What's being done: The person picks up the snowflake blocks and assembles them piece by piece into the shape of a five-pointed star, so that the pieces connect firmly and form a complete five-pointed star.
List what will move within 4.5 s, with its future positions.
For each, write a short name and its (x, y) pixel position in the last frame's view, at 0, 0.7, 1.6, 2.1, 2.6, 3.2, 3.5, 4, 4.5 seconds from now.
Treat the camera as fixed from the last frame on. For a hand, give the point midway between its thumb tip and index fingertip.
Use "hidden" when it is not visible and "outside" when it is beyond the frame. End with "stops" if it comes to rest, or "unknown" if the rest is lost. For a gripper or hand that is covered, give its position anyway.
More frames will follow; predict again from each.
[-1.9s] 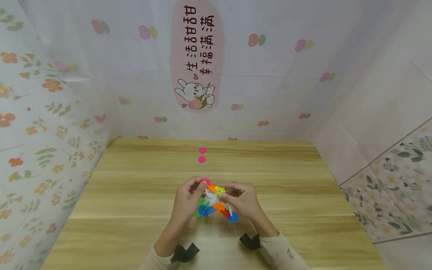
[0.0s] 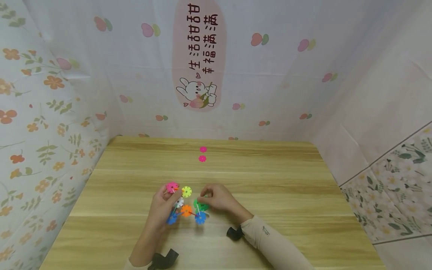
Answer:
multicolored snowflake block assembly: (184, 205) (186, 205) (200, 204) (201, 202) (202, 205) (204, 204) (203, 205) (203, 215) (200, 217)
green snowflake block segment: (198, 203) (202, 198) (216, 183) (216, 184) (216, 185) (214, 182) (210, 181) (196, 192) (192, 194)
left hand: (182, 189) (185, 190) (201, 190) (201, 189) (203, 193) (202, 190) (197, 191) (196, 193) (191, 197)
right hand: (201, 199) (206, 196) (217, 184) (217, 185) (216, 188) (215, 186) (211, 190) (202, 194) (212, 155)

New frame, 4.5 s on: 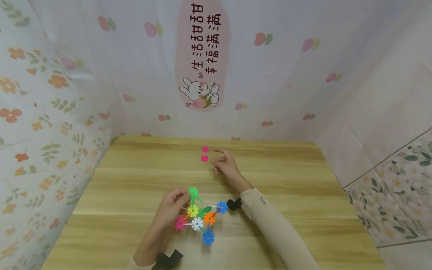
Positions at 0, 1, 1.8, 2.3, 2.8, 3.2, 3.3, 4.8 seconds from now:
multicolored snowflake block assembly: (202, 218) (201, 219) (200, 203) (202, 197) (204, 196) (205, 198) (206, 198) (209, 209)
green snowflake block segment: (194, 194) (195, 194) (192, 183) (194, 176) (195, 175) (195, 175) (195, 176) (186, 198)
pink snowflake block: (205, 159) (204, 159) (209, 171) (210, 184) (211, 183) (209, 184) (209, 183) (203, 195)
left hand: (192, 197) (193, 198) (191, 185) (192, 177) (193, 176) (193, 178) (193, 179) (202, 194)
right hand: (214, 155) (205, 161) (211, 174) (210, 186) (212, 184) (211, 186) (211, 186) (204, 198)

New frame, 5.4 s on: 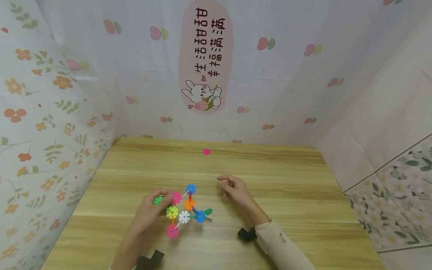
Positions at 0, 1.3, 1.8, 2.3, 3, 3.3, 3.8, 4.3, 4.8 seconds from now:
multicolored snowflake block assembly: (182, 210) (183, 210) (195, 211) (204, 213) (204, 216) (203, 218) (205, 216) (210, 213) (211, 208)
green snowflake block segment: (158, 201) (161, 199) (174, 199) (186, 199) (188, 201) (188, 201) (188, 201) (194, 199) (194, 195)
green and white snowflake block segment: (208, 214) (208, 217) (221, 195) (218, 191) (216, 199) (216, 201) (225, 185) (219, 183) (223, 182)
pink snowflake block: (176, 198) (179, 198) (190, 199) (202, 200) (204, 204) (204, 206) (204, 204) (210, 201) (210, 196)
left hand: (174, 197) (177, 198) (190, 201) (202, 204) (204, 206) (204, 207) (203, 207) (210, 202) (211, 197)
right hand: (220, 181) (208, 215) (225, 193) (228, 186) (220, 199) (219, 200) (226, 183) (219, 182) (222, 187)

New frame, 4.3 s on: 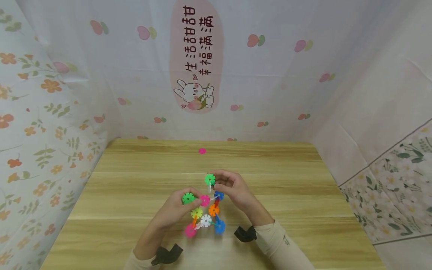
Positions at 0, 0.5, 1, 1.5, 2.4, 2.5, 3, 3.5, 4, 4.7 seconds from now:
multicolored snowflake block assembly: (205, 212) (205, 207) (204, 206) (203, 207) (200, 213) (199, 214) (188, 215) (188, 212) (192, 211) (205, 211)
green snowflake block segment: (188, 199) (188, 195) (188, 193) (188, 195) (183, 220) (180, 221) (167, 223) (168, 219) (172, 217) (186, 213)
green and white snowflake block segment: (210, 182) (214, 181) (215, 183) (213, 186) (193, 196) (190, 195) (177, 195) (178, 193) (182, 192) (198, 189)
pink snowflake block: (205, 200) (204, 195) (204, 194) (203, 195) (192, 208) (189, 208) (177, 210) (177, 208) (182, 206) (196, 202)
pink snowflake block: (202, 151) (202, 151) (202, 151) (202, 151) (202, 151) (202, 151) (202, 151) (201, 151) (203, 157) (205, 177)
left hand: (205, 201) (205, 197) (205, 195) (203, 198) (195, 195) (191, 195) (178, 196) (178, 193) (183, 191) (200, 190)
right hand: (213, 181) (216, 186) (217, 188) (214, 191) (203, 163) (206, 153) (205, 150) (203, 152) (204, 160) (206, 181)

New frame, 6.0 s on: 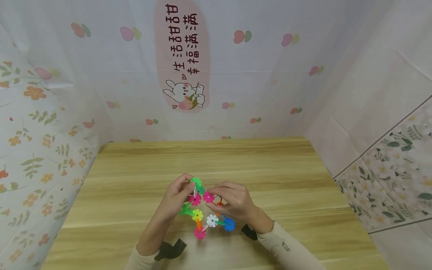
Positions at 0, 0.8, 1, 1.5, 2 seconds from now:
pink snowflake block: (209, 197) (210, 194) (209, 193) (207, 193) (205, 189)
left hand: (198, 185) (199, 187) (203, 190) (203, 193) (201, 190)
right hand: (209, 199) (210, 197) (210, 197) (211, 186) (219, 188)

